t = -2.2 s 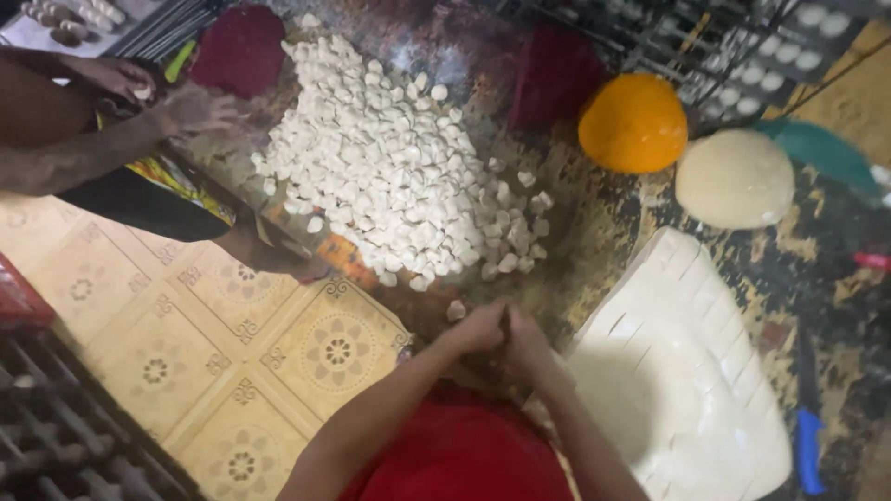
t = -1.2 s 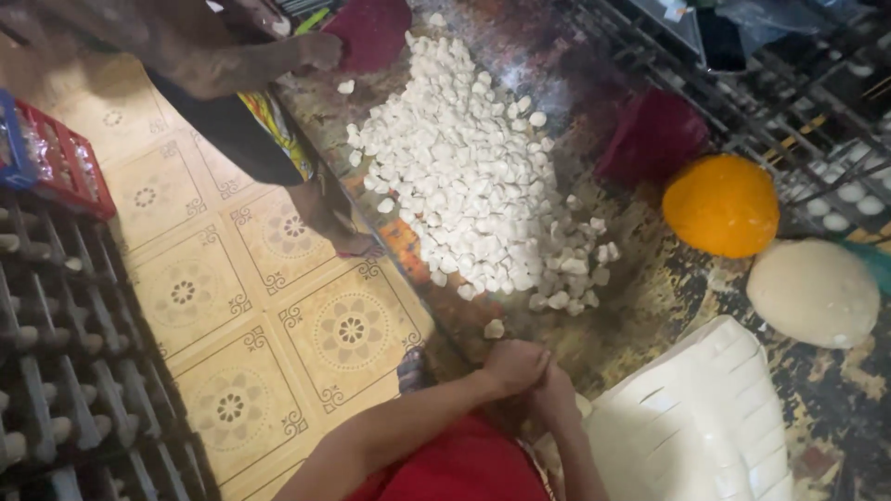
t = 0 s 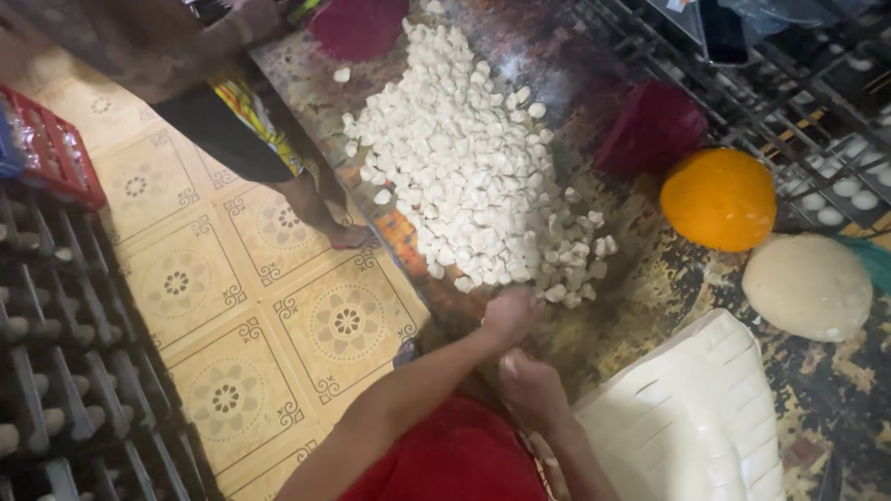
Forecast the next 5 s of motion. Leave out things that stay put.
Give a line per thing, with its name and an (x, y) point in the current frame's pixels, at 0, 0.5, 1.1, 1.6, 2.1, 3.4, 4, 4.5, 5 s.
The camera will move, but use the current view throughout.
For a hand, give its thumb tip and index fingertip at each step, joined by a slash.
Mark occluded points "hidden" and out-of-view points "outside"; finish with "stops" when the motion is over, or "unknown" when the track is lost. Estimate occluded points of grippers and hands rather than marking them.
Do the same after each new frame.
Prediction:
left hand: (545, 310)/(535, 296) (539, 350)/(525, 364) (535, 360)/(537, 355) (547, 318)/(532, 336) (540, 351)/(525, 367) (545, 311)/(550, 291) (544, 343)/(524, 360) (541, 362)/(536, 357) (545, 342)/(527, 355)
right hand: (507, 375)/(500, 363) (520, 380)/(528, 373) (522, 366)/(528, 342) (526, 379)/(534, 381) (521, 386)/(532, 358) (547, 345)/(546, 353) (528, 381)/(530, 375) (524, 379)/(533, 347) (520, 385)/(532, 384)

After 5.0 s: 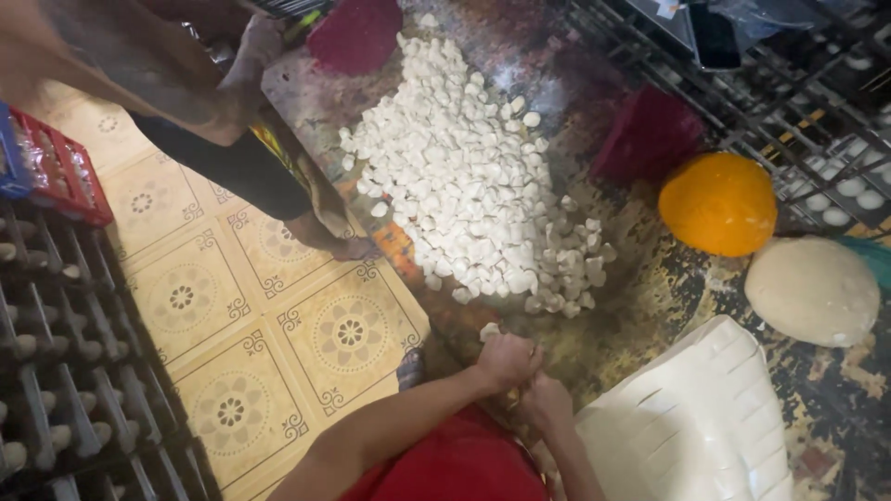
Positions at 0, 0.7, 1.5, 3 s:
long white dough strip: hidden hidden (630, 351) (694, 386)
white dough strip: (544, 456) (561, 481) hidden hidden
left hand: (545, 345)/(526, 358) (546, 378)/(532, 400) (527, 298)/(537, 255) (590, 321)/(603, 301)
right hand: (519, 388)/(532, 387) (532, 412)/(537, 388) (494, 315)/(496, 328) (728, 311)/(753, 315)

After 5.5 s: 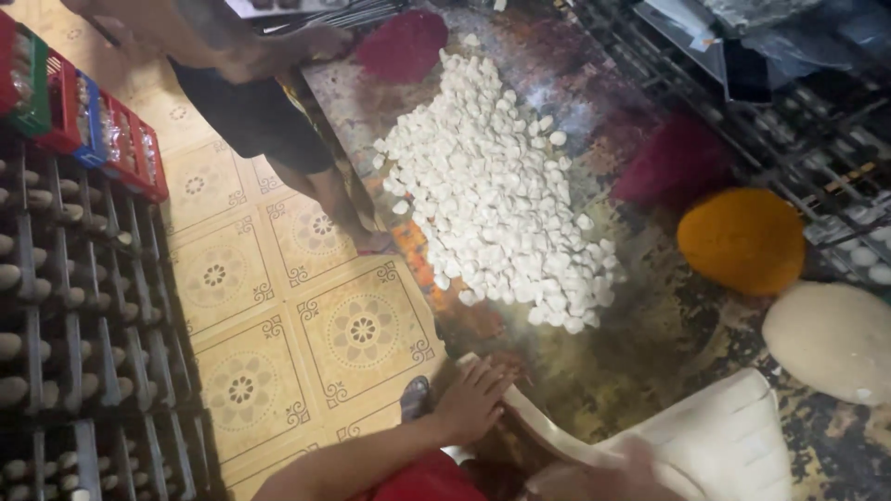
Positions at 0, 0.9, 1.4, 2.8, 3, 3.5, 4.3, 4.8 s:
long white dough strip: (554, 434) (539, 439) (571, 453) (575, 462) (573, 460) (584, 463) (583, 461) (585, 456)
left hand: (504, 410)/(515, 378) (463, 367)/(468, 370) (477, 366)/(464, 383) (477, 385)/(477, 388) (482, 373)/(470, 387) (491, 374)/(491, 351) (492, 378)/(497, 381) (487, 340)/(476, 353)

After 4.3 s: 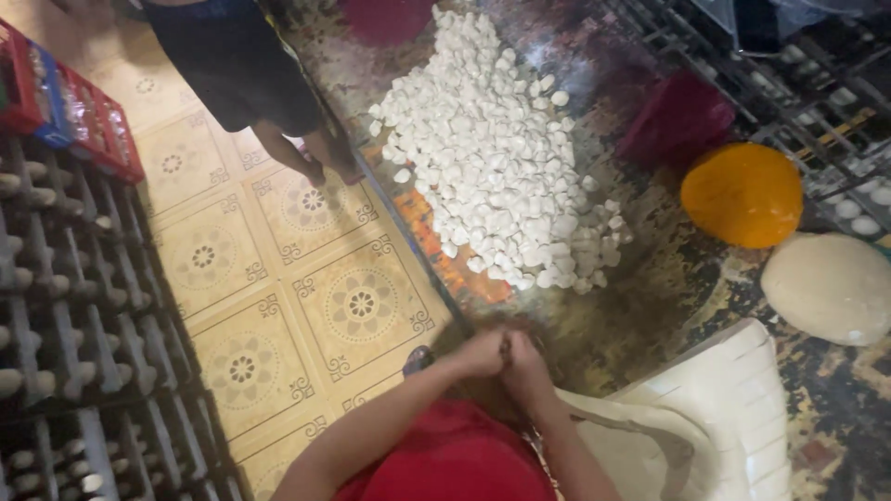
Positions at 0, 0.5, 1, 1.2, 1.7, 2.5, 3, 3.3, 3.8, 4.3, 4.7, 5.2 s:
long white dough strip: (607, 409) (607, 404) (607, 403) (608, 407) (614, 409) (612, 412) (624, 410) (619, 413) (618, 409) (627, 410) (622, 410) (631, 424)
left hand: (511, 338)/(514, 341) (504, 302)/(491, 315) (513, 333)/(499, 350) (503, 309)/(491, 328) (519, 341)/(504, 353) (520, 331)/(510, 346) (531, 355)/(534, 356) (526, 316)/(514, 334) (527, 350)/(519, 362) (545, 324)/(544, 297) (549, 336)/(532, 348) (546, 366)/(546, 363)
right hand: (502, 349)/(505, 334) (490, 360)/(502, 361) (491, 360)/(503, 350) (484, 360)/(500, 364) (497, 363)/(504, 353) (507, 366)/(514, 360) (524, 375)/(522, 348) (510, 370)/(517, 364) (520, 376)/(524, 357) (531, 344)/(542, 335) (535, 372)/(541, 364) (533, 381)/(539, 360)

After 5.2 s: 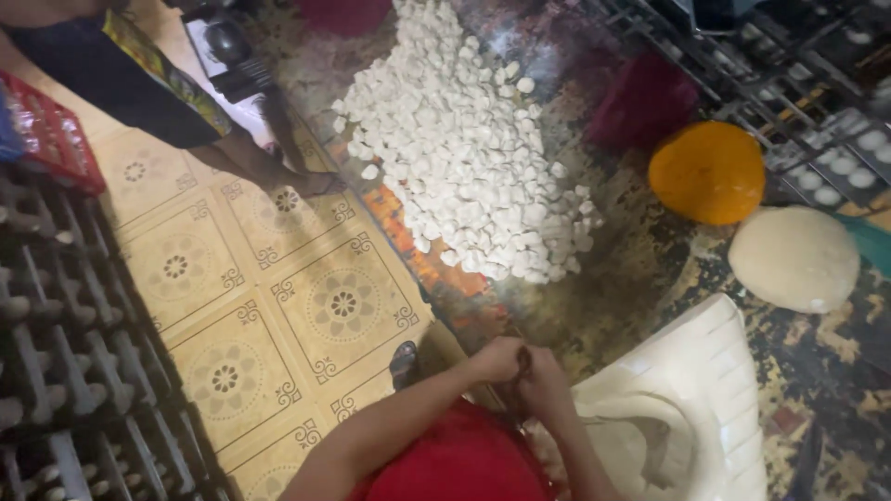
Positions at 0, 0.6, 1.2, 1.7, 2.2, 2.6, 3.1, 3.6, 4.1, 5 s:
long white dough strip: (613, 408) (611, 417) (588, 413) (594, 424) (587, 412) (590, 411) (581, 399) (573, 393) (574, 400) (570, 401)
left hand: (528, 356)/(528, 353) (523, 313)/(522, 272) (510, 284)/(499, 275) (525, 348)/(511, 358) (511, 340)/(514, 330) (515, 351)/(513, 352) (505, 295)/(496, 292) (501, 349)/(505, 354) (514, 316)/(502, 332) (514, 310)/(502, 331)
right hand: (514, 372)/(520, 350) (518, 350)/(526, 315) (481, 354)/(489, 355) (503, 376)/(512, 367) (503, 332)/(501, 324) (510, 370)/(520, 361) (484, 355)/(490, 351) (503, 365)/(509, 359) stops

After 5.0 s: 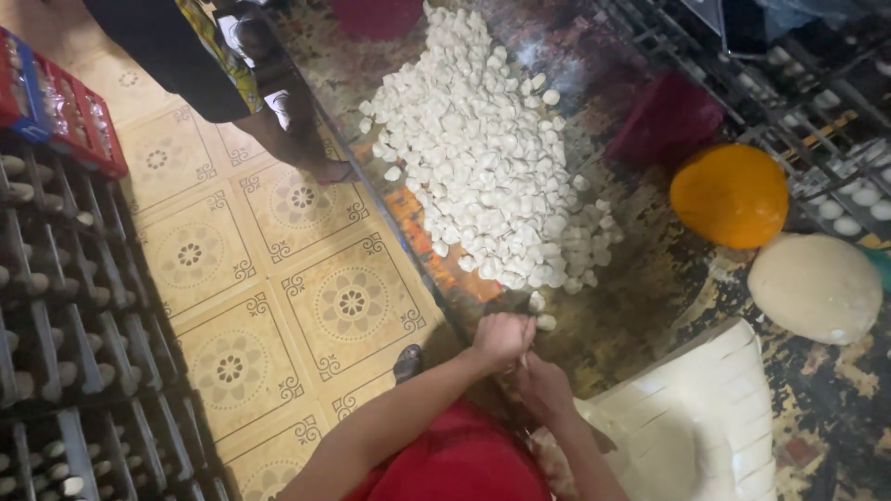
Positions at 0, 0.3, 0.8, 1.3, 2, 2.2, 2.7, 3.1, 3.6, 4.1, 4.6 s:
long white dough strip: (586, 413) (591, 409) (585, 399) hidden hidden hidden (544, 324) (523, 333) (501, 341) (517, 336) (534, 330)
left hand: (535, 318)/(521, 338) (530, 327)/(539, 295) (537, 328)/(521, 341) (528, 340)/(526, 340) (544, 330)/(551, 304) (531, 338)/(517, 348) (546, 290)/(537, 264) (527, 333)/(510, 342) (529, 285)/(514, 275) (525, 335)/(508, 347) (527, 308)/(525, 278)
right hand: (519, 367)/(520, 363) (532, 344)/(543, 335) (528, 369)/(525, 366) (516, 362)/(525, 332) (531, 337)/(530, 324) (516, 361)/(516, 351) (519, 332)/(534, 336) (504, 358)/(512, 350) (493, 353)/(503, 343) (501, 359)/(511, 353) (511, 334)/(516, 323)

